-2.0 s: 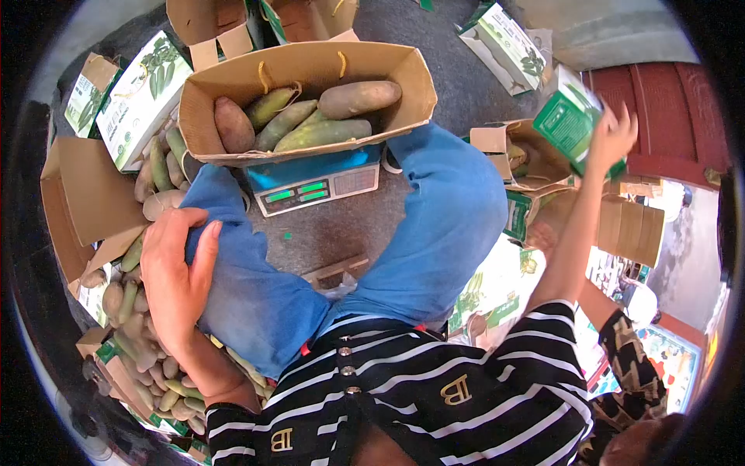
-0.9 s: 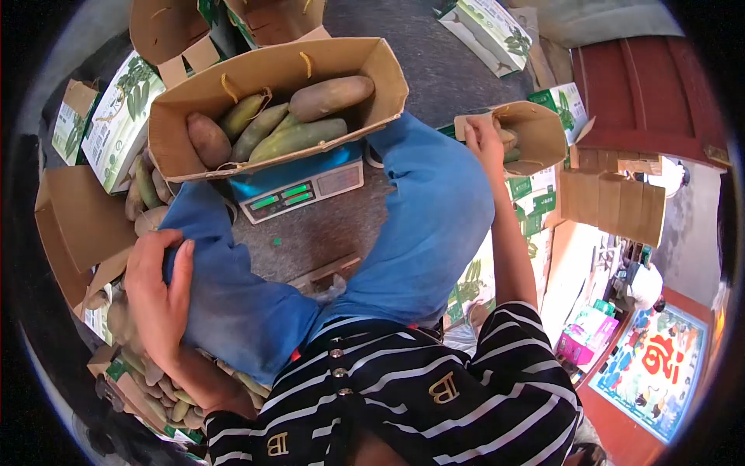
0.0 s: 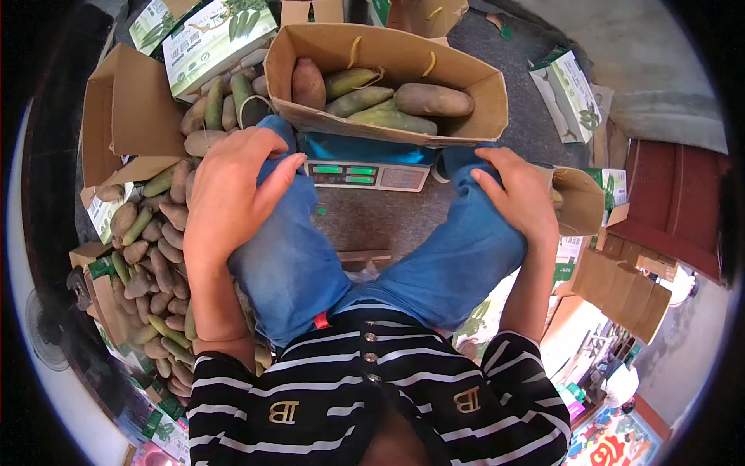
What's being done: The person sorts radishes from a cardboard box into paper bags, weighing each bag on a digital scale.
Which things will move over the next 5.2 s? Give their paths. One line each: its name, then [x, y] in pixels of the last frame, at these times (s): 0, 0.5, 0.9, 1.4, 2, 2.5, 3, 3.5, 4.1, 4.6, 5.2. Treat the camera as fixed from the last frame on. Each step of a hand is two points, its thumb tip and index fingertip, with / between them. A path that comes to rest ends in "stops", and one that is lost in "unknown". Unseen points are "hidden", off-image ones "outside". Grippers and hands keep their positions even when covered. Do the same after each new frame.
open gift box with yellow handles: hidden [598, 347] [590, 170] [535, 117] [527, 97] [519, 64] [482, 36] [495, 59] stops
open gift box with yellow handles and end flaps: hidden hidden hidden hidden hidden hidden hidden hidden [565, 242] [558, 216] [555, 235]
left hand: [297, 161]/[277, 153] [264, 165]/[247, 160] [259, 170]/[248, 161] [279, 161]/[263, 155] [280, 160]/[266, 149] [280, 160]/[265, 149] [280, 161]/[266, 150] [287, 160]/[270, 154] [267, 164]/[255, 156] [279, 159]/[267, 154] [285, 157]/[275, 150]
right hand: [481, 173]/[484, 154] [471, 177]/[473, 157] [551, 155]/[556, 135] [580, 144]/[572, 142] [489, 111]/[489, 114] [542, 63]/[545, 63] [515, 67]/[509, 62] [480, 147]/[473, 141] [525, 146]/[527, 134] [528, 204]/[539, 211] [539, 206]/[540, 212]

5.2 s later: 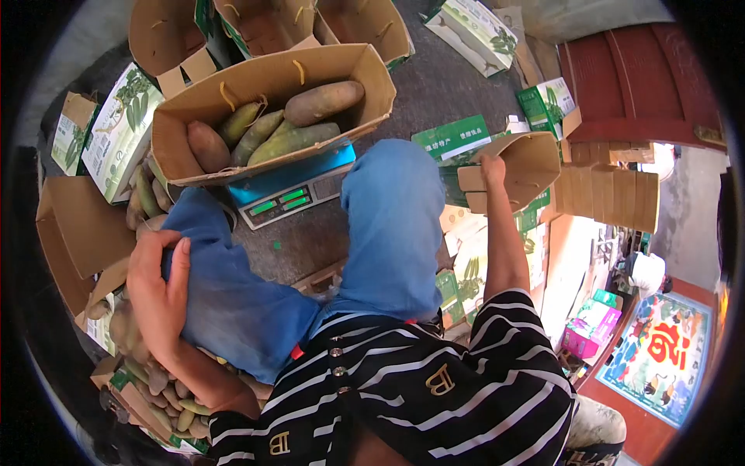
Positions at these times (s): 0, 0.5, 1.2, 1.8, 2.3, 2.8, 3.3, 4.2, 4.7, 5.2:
cardboard gift box filled with radishes: [274, 115] [274, 115] [274, 115] [274, 115] [274, 115] [274, 115] [274, 115] [272, 116] [351, 119] [492, 253]
open gift box with yellow handles and end flaps: [509, 172] [463, 44] [443, 64] stops
right hand: [479, 151]/[485, 156] [446, 77]/[454, 70] [405, 181]/[399, 184] [422, 169]/[414, 171] [416, 177]/[407, 179] [400, 180]/[392, 182] [394, 175]/[386, 177] [380, 95]/[385, 112] [451, 155]/[447, 164] [551, 253]/[551, 259]

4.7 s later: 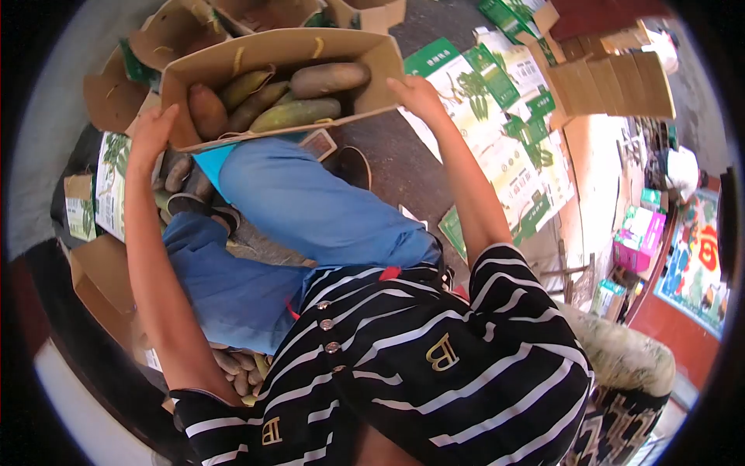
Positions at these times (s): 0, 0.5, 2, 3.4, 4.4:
cardboard gift box filled with radishes: [282, 90] [495, 170] [488, 206] stops
open gift box with yellow handles and end flaps: [367, 12] [367, 12] [377, 51] [153, 128] [204, 141]
left hand: [173, 105]/[174, 115] [444, 176]/[431, 185] [189, 172]/[174, 172] [251, 212]/[239, 200] [82, 270]/[83, 265]
right hand: [388, 81]/[395, 92] [561, 156]/[564, 164] [403, 95]/[411, 92] [214, 138]/[212, 120] [257, 144]/[260, 124]

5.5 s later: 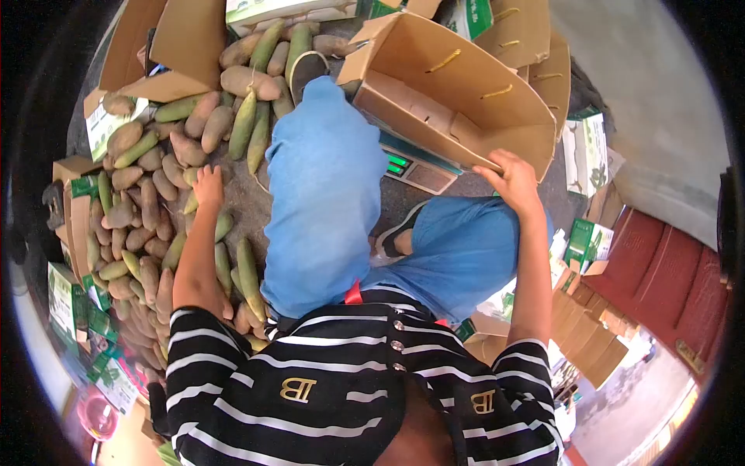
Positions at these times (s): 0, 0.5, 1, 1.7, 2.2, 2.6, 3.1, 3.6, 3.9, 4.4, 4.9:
short olive-green radish: [196, 176] [222, 90] hidden hidden hidden [387, 65] stops
long green radish: [248, 277] [248, 277] [248, 277] [251, 274] [236, 174] [436, 25] [448, 113] stops
brownish radish: hidden hidden hidden [272, 296] [272, 296] [272, 296] [272, 296] [272, 296] [273, 296] [265, 272] [226, 122]
left hand: [216, 181]/[216, 169] [227, 106]/[208, 88] [288, 76]/[279, 56] [257, 268]/[238, 262] [243, 170]/[220, 159] [390, 39]/outside [255, 221]/[244, 215] [262, 286]/[241, 282] [280, 289]/[259, 279] [274, 262]/[254, 248] [239, 135]/[200, 118]

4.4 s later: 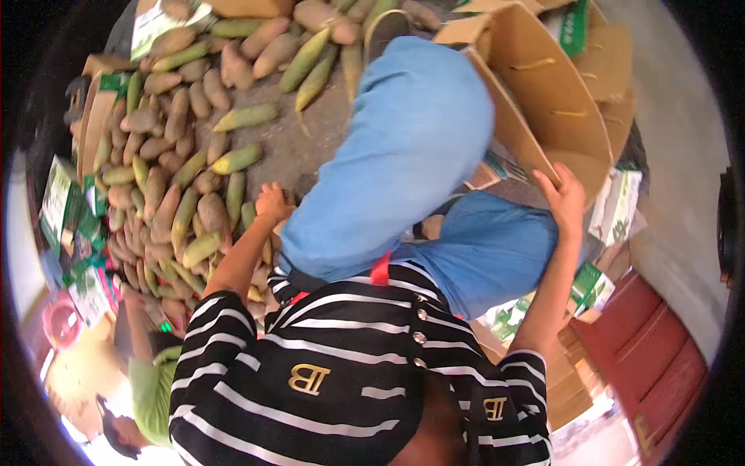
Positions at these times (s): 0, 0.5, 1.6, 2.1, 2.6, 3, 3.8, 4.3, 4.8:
open gift box with yellow handles and end flaps: [540, 103] [543, 110] [541, 103] [542, 101] [542, 98] [539, 96] [549, 124] [545, 114] [547, 116]
brownish radish: [279, 216] [307, 40] hidden hidden hidden hidden hidden hidden hidden
left hand: [292, 208]/[276, 188] [314, 59]/[278, 28] [228, 173]/[217, 160] [223, 195]/[214, 181] [204, 205]/[185, 196] [227, 153]/[223, 160] [322, 48]/[319, 34] unknown

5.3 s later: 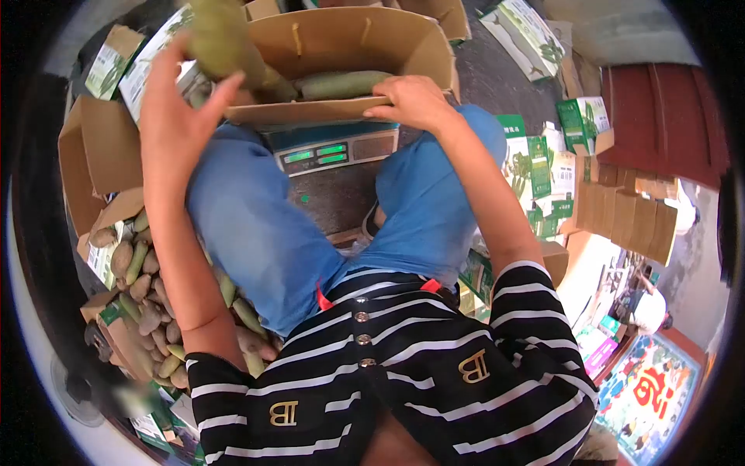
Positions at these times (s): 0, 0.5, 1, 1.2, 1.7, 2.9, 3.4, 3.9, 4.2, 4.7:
open gift box with yellow handles and end flaps: [338, 68] [345, 69] [315, 63] [314, 65] [317, 67] [312, 69] [318, 69] [323, 66] [323, 72] [318, 77]
yellow-green radish with thin root: [221, 41] [346, 96] hidden hidden hidden hidden hidden hidden hidden hidden
plump green radish: hidden hidden hidden hidden [203, 340] [207, 280] [144, 171] [293, 91] stops
left hand: [225, 70]/[198, 39] [192, 201]/[201, 195] [266, 232]/[265, 229] [269, 245]/[267, 243] [245, 277]/[241, 272] [218, 273]/[222, 280] [153, 197]/[158, 187] [185, 167]/[181, 163] [227, 221]/[223, 218] [241, 221]/[237, 217]
right hand: [369, 115]/[382, 98] [371, 115]/[379, 99] [365, 113]/[377, 98] [363, 113]/[376, 98] [363, 113]/[378, 99] [366, 114]/[380, 98] [366, 114]/[381, 101] [368, 114]/[381, 100] [365, 114]/[381, 100] [369, 78]/[378, 78]

